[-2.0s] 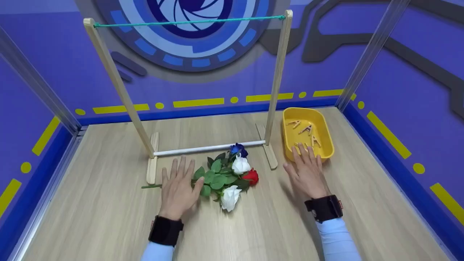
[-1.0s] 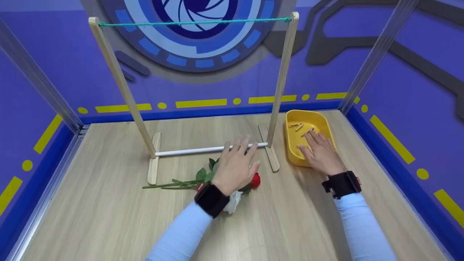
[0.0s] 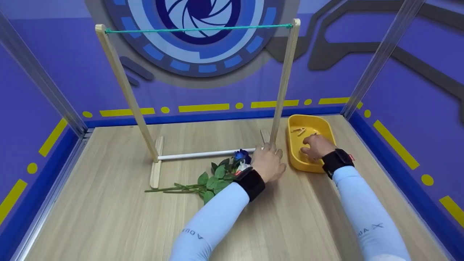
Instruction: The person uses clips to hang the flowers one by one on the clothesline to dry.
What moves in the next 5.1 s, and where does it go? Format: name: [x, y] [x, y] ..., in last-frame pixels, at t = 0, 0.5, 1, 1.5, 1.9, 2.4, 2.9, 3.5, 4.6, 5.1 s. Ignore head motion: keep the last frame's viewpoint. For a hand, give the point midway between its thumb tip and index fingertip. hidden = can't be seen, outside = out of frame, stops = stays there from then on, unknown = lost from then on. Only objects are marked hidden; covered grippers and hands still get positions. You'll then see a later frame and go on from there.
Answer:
beige hook clip: hidden hidden hidden hidden [306, 144] [297, 140] [267, 156] [256, 164] [254, 166] [253, 169]
left hand: [284, 160] [288, 163] [289, 162] [285, 161] [280, 159] [269, 161] [260, 166] [254, 172] stops
right hand: [304, 149] [305, 158] [306, 158] [306, 158] [306, 149] [295, 146] [270, 159] [264, 168] [258, 168] [256, 172]

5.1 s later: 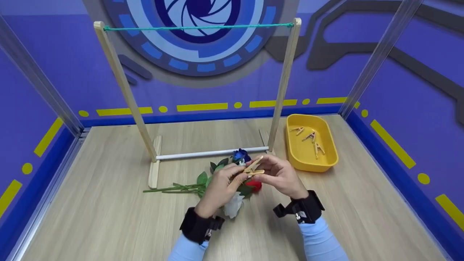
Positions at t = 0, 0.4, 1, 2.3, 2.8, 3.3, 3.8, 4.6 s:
large white rose: [231, 205] [231, 205] [222, 195] [227, 167] [234, 161] [244, 181] [246, 193] [245, 193]
beige hook clip: [253, 168] [258, 165] [261, 162] [263, 160] [265, 159] stops
red rose: [252, 185] [252, 185] [252, 185] [238, 158] [235, 160] [232, 163] stops
small white rose: [232, 174] [232, 174] [232, 174] [220, 145] stops
blue rose: [237, 158] [237, 158] [237, 158] [224, 131] stops
left hand: [251, 174] [233, 180] [217, 195] [221, 167] [231, 165] [241, 185] [240, 197] [237, 193]
right hand: [256, 172] [260, 169] [264, 167] [266, 165] [268, 164] stops

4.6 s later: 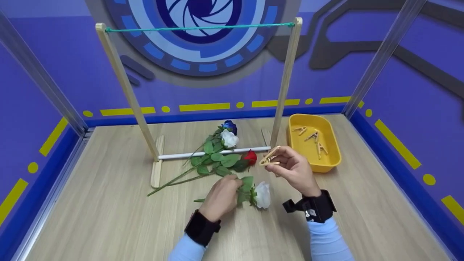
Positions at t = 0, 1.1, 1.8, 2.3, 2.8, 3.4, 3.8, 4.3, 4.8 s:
large white rose: [246, 194] [240, 193] [242, 189] [243, 185] [236, 183] [215, 182] [196, 164] [178, 136] [166, 113]
beige hook clip: [269, 158] [268, 159] [268, 159] [267, 159] [267, 159] [254, 145] [235, 109] [201, 65] [169, 22]
left hand: [238, 193] [214, 198] [217, 197] [222, 181] [218, 169] [210, 157] [200, 139] [184, 106] [165, 81]
right hand: [271, 163] [271, 164] [270, 164] [270, 164] [269, 165] [257, 150] [237, 116] [204, 74] [173, 35]

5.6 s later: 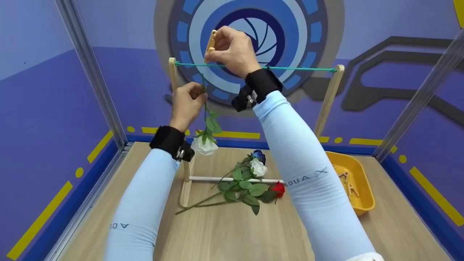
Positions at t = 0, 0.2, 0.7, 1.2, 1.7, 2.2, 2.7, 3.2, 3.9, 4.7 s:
large white rose: [207, 124] [210, 121] [214, 116] [217, 116] [225, 115] [227, 112] [217, 117] [219, 117] [221, 119] [213, 118]
beige hook clip: [210, 46] [210, 50] [211, 58] [211, 61] [210, 61] [210, 62] [210, 64] stops
left hand: [209, 96] [211, 94] [213, 90] [214, 89] [216, 86] [218, 86] [217, 92] [216, 88] [217, 85] [213, 94]
right hand: [212, 55] [213, 56] [215, 62] [215, 64] [214, 65] [213, 66] [214, 66] [214, 67] [215, 67] [220, 67]

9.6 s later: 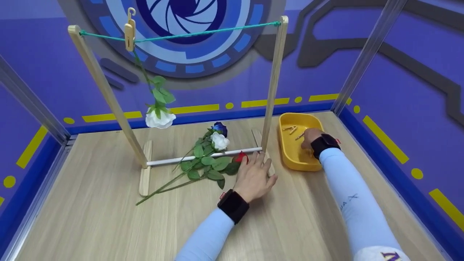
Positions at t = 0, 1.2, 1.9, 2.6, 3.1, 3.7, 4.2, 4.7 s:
beige hook clip: hidden hidden [287, 142] [250, 165] [241, 175] [244, 171] stops
left hand: [275, 169] [271, 169] [256, 169] [242, 170] [242, 177] [241, 178] [245, 180] [247, 179]

